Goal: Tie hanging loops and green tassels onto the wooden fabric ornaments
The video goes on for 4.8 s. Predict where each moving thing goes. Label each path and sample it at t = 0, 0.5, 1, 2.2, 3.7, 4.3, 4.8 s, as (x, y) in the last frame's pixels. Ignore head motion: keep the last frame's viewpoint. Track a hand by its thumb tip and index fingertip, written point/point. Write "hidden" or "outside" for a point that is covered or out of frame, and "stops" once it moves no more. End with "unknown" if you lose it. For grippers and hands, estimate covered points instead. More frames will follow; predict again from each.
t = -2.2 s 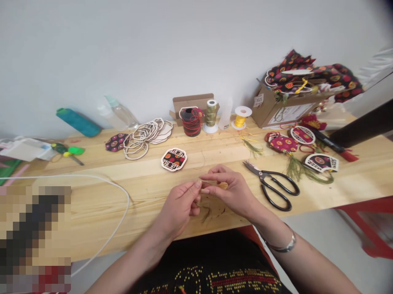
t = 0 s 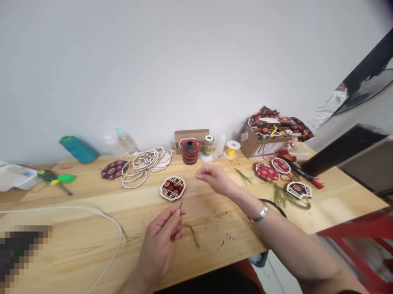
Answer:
green thread tassel: (186, 223) (186, 223) (189, 220) (203, 211) (207, 214) (212, 207) (212, 216)
left hand: (182, 211)/(184, 212) (182, 211)/(184, 212) (185, 206)/(189, 207) (205, 206)/(208, 201) (209, 216)/(216, 214) (208, 215)/(214, 213) (212, 217)/(222, 228)
right hand: (198, 175)/(198, 179) (240, 53)/(230, 62) unknown

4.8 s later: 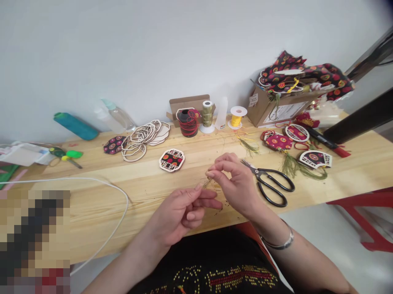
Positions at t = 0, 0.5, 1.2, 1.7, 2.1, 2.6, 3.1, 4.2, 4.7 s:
green thread tassel: (205, 185) (204, 184) (198, 199) (195, 204) (191, 204) (193, 206) (192, 210) (187, 212) (186, 210)
black-handled scissors: (268, 180) (268, 180) (268, 180) (268, 180) (268, 180) (268, 180) (268, 180) (253, 171) (262, 177)
left hand: (205, 186)/(216, 196) (207, 187)/(207, 198) (201, 180)/(203, 183) (200, 181)/(201, 184) (196, 180)/(197, 184) (199, 183)/(198, 193) (201, 187)/(198, 201) (196, 183)/(197, 184) (195, 182)/(196, 182)
right hand: (209, 171)/(210, 177) (207, 202)/(202, 212) (196, 230)/(200, 233) (193, 251)/(194, 253) (193, 257)/(193, 257) (200, 185)/(195, 185) (194, 182)/(198, 188) (248, 173)/(246, 168) (268, 186)/(266, 177)

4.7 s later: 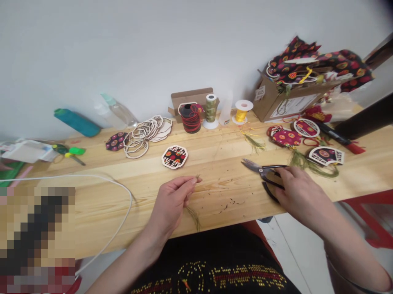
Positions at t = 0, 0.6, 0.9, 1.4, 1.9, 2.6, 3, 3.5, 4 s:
green thread tassel: (190, 208) (188, 209) (191, 209) (191, 208) (191, 209) (186, 203) (188, 206) (195, 210) (199, 213)
black-handled scissors: (269, 175) (245, 206) (234, 204) (231, 199) (230, 199) (233, 236) (270, 178) stops
left hand: (199, 180)/(200, 179) (195, 180)/(198, 178) (199, 183)/(203, 180) (199, 183)/(205, 181) (199, 183)/(204, 181) (187, 175)/(189, 176) (191, 177)/(195, 179) (203, 183)/(207, 185) (207, 186)/(212, 188)
right hand: (275, 184)/(273, 174) (233, 214)/(236, 211) (222, 211)/(237, 213) (218, 206)/(236, 210) (219, 205)/(234, 210) (234, 258)/(243, 242) (270, 183)/(277, 187) (218, 183)/(213, 174) (209, 181)/(208, 186)

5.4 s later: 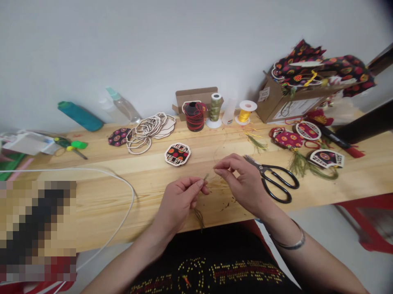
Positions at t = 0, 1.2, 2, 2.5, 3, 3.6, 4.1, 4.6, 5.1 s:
green thread tassel: (197, 207) (197, 207) (194, 201) (207, 188) (209, 188) (208, 187) (207, 188) (205, 188) (210, 191)
left hand: (205, 181)/(207, 185) (204, 183)/(208, 190) (198, 172)/(199, 174) (213, 162)/(212, 162) (216, 161)/(215, 161) (212, 161)/(211, 161) (210, 163)/(209, 162) (206, 162)/(206, 162) (215, 168)/(216, 168)
right hand: (218, 168)/(215, 170) (214, 170)/(213, 176) (214, 171)/(213, 175) (214, 163)/(212, 165) (216, 162)/(214, 165) (223, 158)/(219, 157) (217, 165)/(211, 156) (218, 168)/(216, 171) (219, 169)/(217, 174)

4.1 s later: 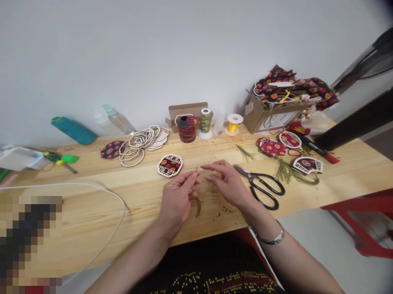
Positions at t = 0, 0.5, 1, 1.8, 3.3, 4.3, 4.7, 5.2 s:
green thread tassel: (198, 198) (195, 199) (200, 201) (201, 204) (215, 165) (206, 191) (202, 211) (200, 211)
left hand: (200, 174)/(199, 173) (197, 173)/(197, 173) (204, 179)/(206, 179) (207, 182)/(207, 183) (200, 182)/(200, 172) (209, 199)/(208, 207) (206, 193)/(204, 202) (205, 193)/(205, 197)
right hand: (208, 176)/(202, 167) (208, 178)/(206, 181) (209, 179)/(207, 184) (219, 169)/(214, 169) (222, 149)/(225, 156) (209, 219)/(207, 224) (203, 242)/(204, 248) (205, 259)/(204, 264)

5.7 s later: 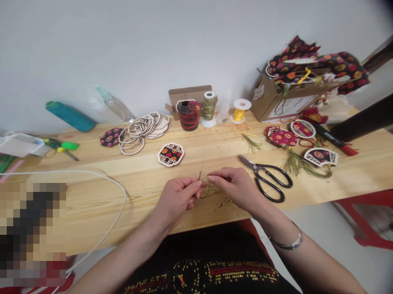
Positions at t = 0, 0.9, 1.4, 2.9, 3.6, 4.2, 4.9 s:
green thread tassel: (204, 189) (200, 191) (201, 189) (186, 187) (191, 191) (197, 190) (214, 178)
left hand: (206, 182)/(205, 189) (198, 182)/(195, 196) (201, 178)/(201, 184) (187, 170)/(192, 174) (185, 174)/(191, 177) (199, 175)/(202, 176) (214, 163)/(216, 166)
right hand: (213, 175)/(208, 176) (195, 175)/(196, 180) (196, 170)/(197, 177) (196, 83)/(197, 75) unknown

